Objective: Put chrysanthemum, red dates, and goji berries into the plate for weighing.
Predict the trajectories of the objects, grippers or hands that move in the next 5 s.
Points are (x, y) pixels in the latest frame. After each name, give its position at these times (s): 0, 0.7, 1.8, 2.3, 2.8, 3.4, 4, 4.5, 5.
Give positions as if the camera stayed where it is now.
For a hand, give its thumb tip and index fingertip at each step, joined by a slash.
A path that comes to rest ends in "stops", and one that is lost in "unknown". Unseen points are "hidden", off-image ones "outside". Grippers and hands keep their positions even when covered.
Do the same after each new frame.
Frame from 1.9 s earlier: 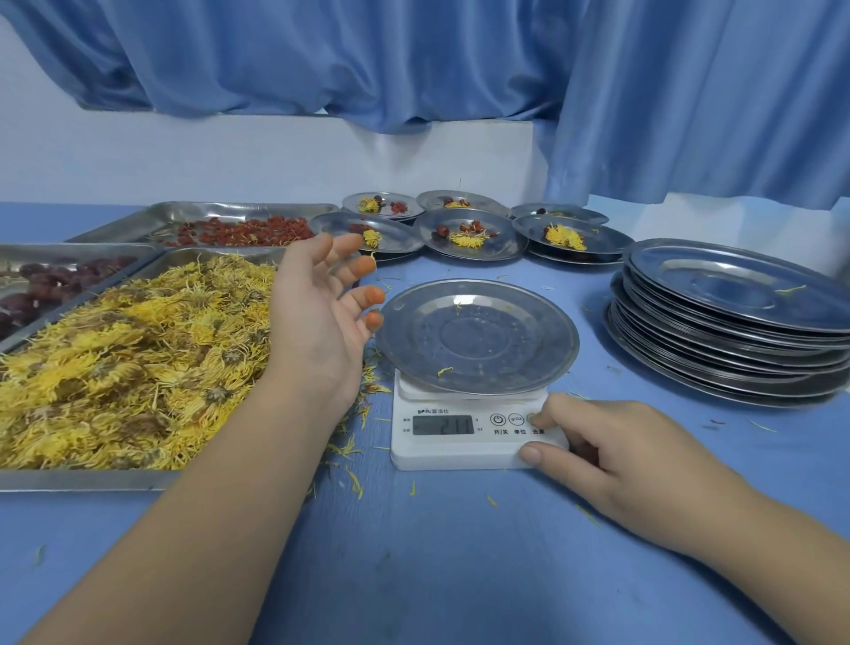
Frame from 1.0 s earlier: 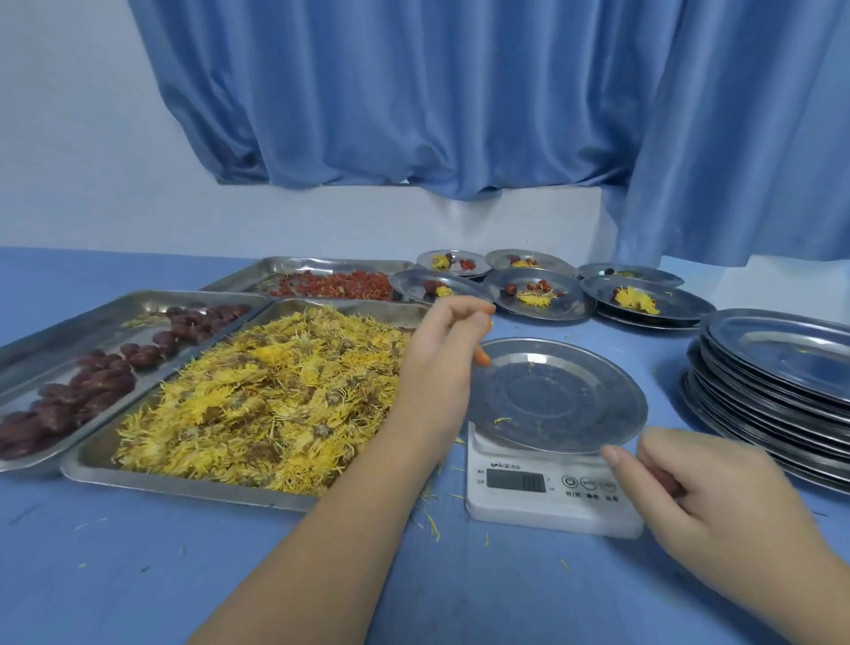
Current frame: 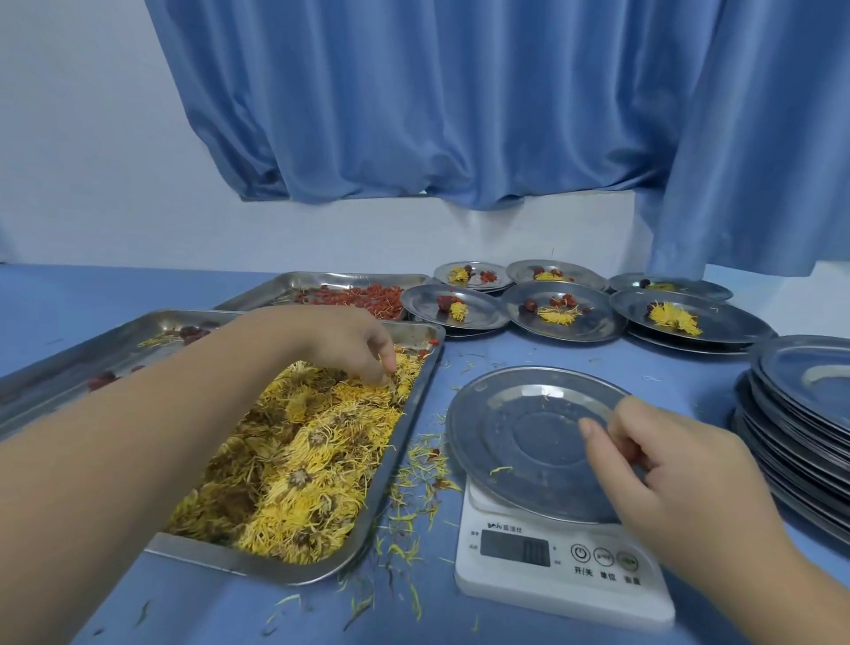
larger yellow chrysanthemum: hidden hidden (551, 398) (540, 439) stops
left hand: (388, 382)/(394, 374) (377, 393)/(381, 381) (550, 417)/(552, 389) (486, 374)/(482, 376) (351, 441)/(376, 415) (363, 374)/(330, 381) (366, 367)/(333, 375) (325, 380)/(330, 364) (297, 386)/(332, 391)
right hand: (591, 427)/(637, 469) (588, 439)/(646, 478) (619, 417)/(683, 465) (595, 431)/(663, 476) (578, 443)/(636, 487) (578, 445)/(635, 489) (574, 449)/(635, 491) stops

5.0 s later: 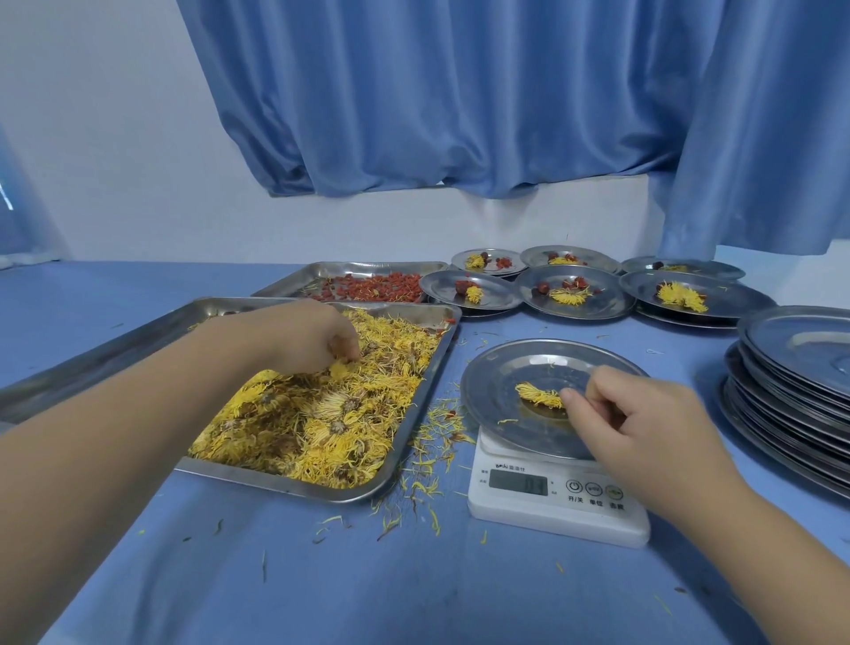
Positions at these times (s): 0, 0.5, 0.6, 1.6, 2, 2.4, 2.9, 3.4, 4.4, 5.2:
left hand: (333, 355)/(362, 360) (351, 367)/(351, 361) (359, 343)/(346, 348) (536, 363)/(540, 354) (554, 335)/(543, 349) (432, 323)/(439, 338) (165, 305)/(174, 324) (191, 382)/(198, 379) (472, 357)/(488, 348) (432, 290)/(438, 290)
right hand: (564, 400)/(613, 431) (565, 400)/(615, 432) (565, 400)/(615, 430) (631, 355)/(679, 394) (618, 360)/(669, 400) (510, 399)/(561, 436) (333, 396)/(339, 399) (335, 392)/(343, 404) (645, 359)/(633, 394) (561, 282)/(564, 310)

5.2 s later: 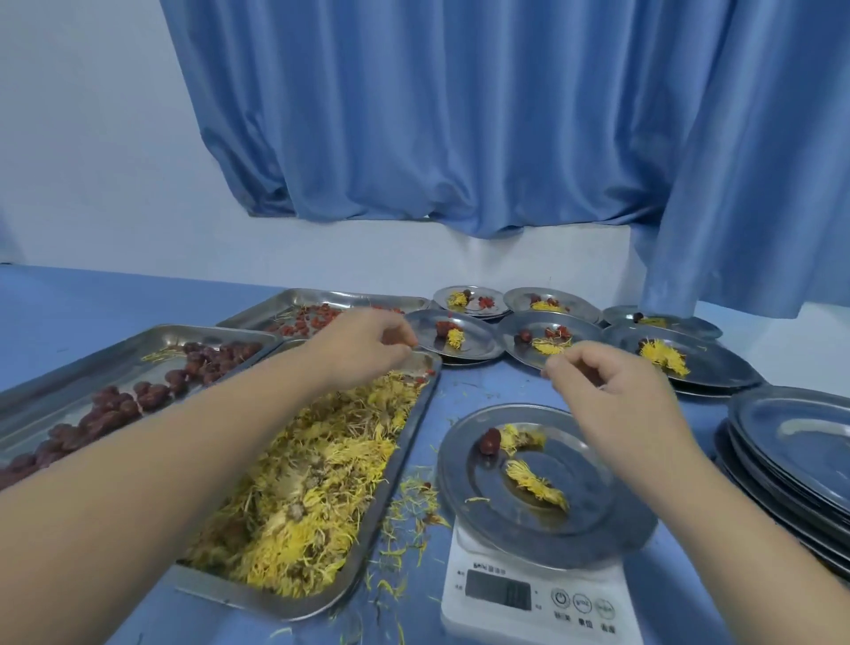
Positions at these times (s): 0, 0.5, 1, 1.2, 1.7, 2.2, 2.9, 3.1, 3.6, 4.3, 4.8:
pinch of red goji berries: hidden hidden hidden hidden hidden hidden (377, 322) (378, 320) (472, 349) (567, 462) (565, 465)
left hand: (411, 346)/(418, 346) (368, 311)/(366, 317) (362, 339)/(363, 340) (361, 335)/(367, 344) (368, 339)/(380, 349) (370, 339)/(381, 348) (367, 323)/(376, 323) (370, 322)/(376, 317) (469, 356)/(476, 350) (566, 426)/(590, 419) (575, 405)/(590, 404)
right hand: (551, 360)/(553, 390) (521, 335)/(517, 347) (533, 336)/(531, 355) (531, 340)/(532, 359) (535, 343)/(537, 363) (531, 350)/(533, 367) (526, 349)/(533, 370) (527, 346)/(532, 367) (575, 312)/(573, 335) (670, 460)/(667, 479) (670, 462)/(665, 481)

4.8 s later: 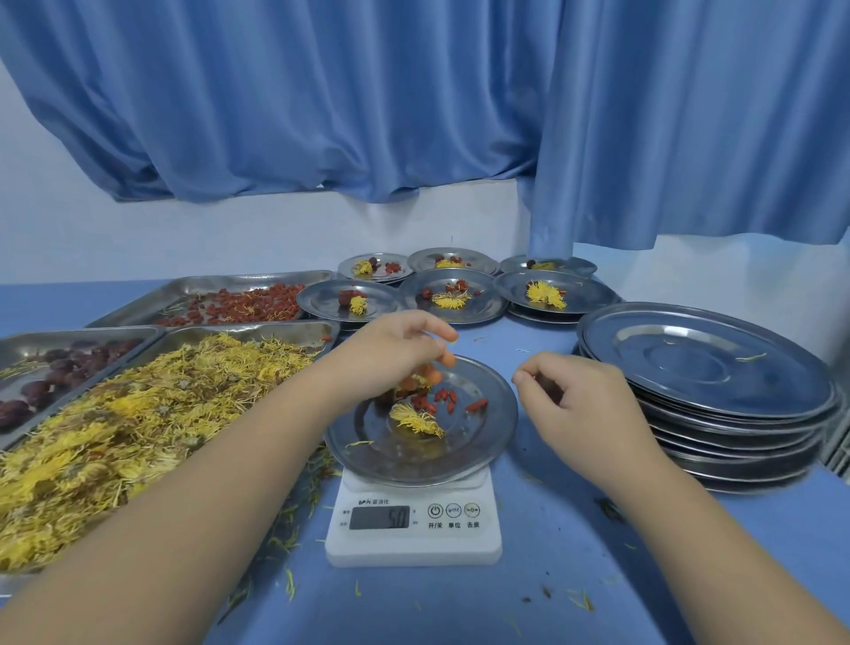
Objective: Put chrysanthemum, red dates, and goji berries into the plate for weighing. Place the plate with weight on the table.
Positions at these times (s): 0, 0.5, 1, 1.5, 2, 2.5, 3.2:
round steel plate: (421, 418) (421, 418) (421, 418) (429, 412) (435, 305) (441, 269) (436, 283)
larger yellow chrysanthemum: (417, 420) (417, 420) (417, 420) (417, 420) (423, 309) (430, 272) (425, 285)
smaller yellow chrysanthemum: (413, 384) (413, 384) (413, 384) (413, 384) (430, 288) (443, 260) (437, 280)
dried red date: (384, 398) (384, 398) (384, 398) (384, 398) (409, 286) (425, 258) (420, 275)
pinch of red goji berries: (445, 400) (445, 400) (445, 400) (445, 400) (447, 305) (446, 270) (440, 287)
left hand: (444, 343)/(458, 340) (421, 352)/(436, 339) (325, 348)/(334, 334) (317, 348)/(323, 336) (303, 343)/(321, 329) (258, 348)/(300, 328) (254, 345)/(299, 325)
right hand: (521, 377)/(518, 394) (514, 377)/(513, 397) (511, 380)/(531, 400) (508, 419)/(512, 419) (480, 329)/(473, 328) (462, 291)/(464, 284) (450, 300)/(454, 292)

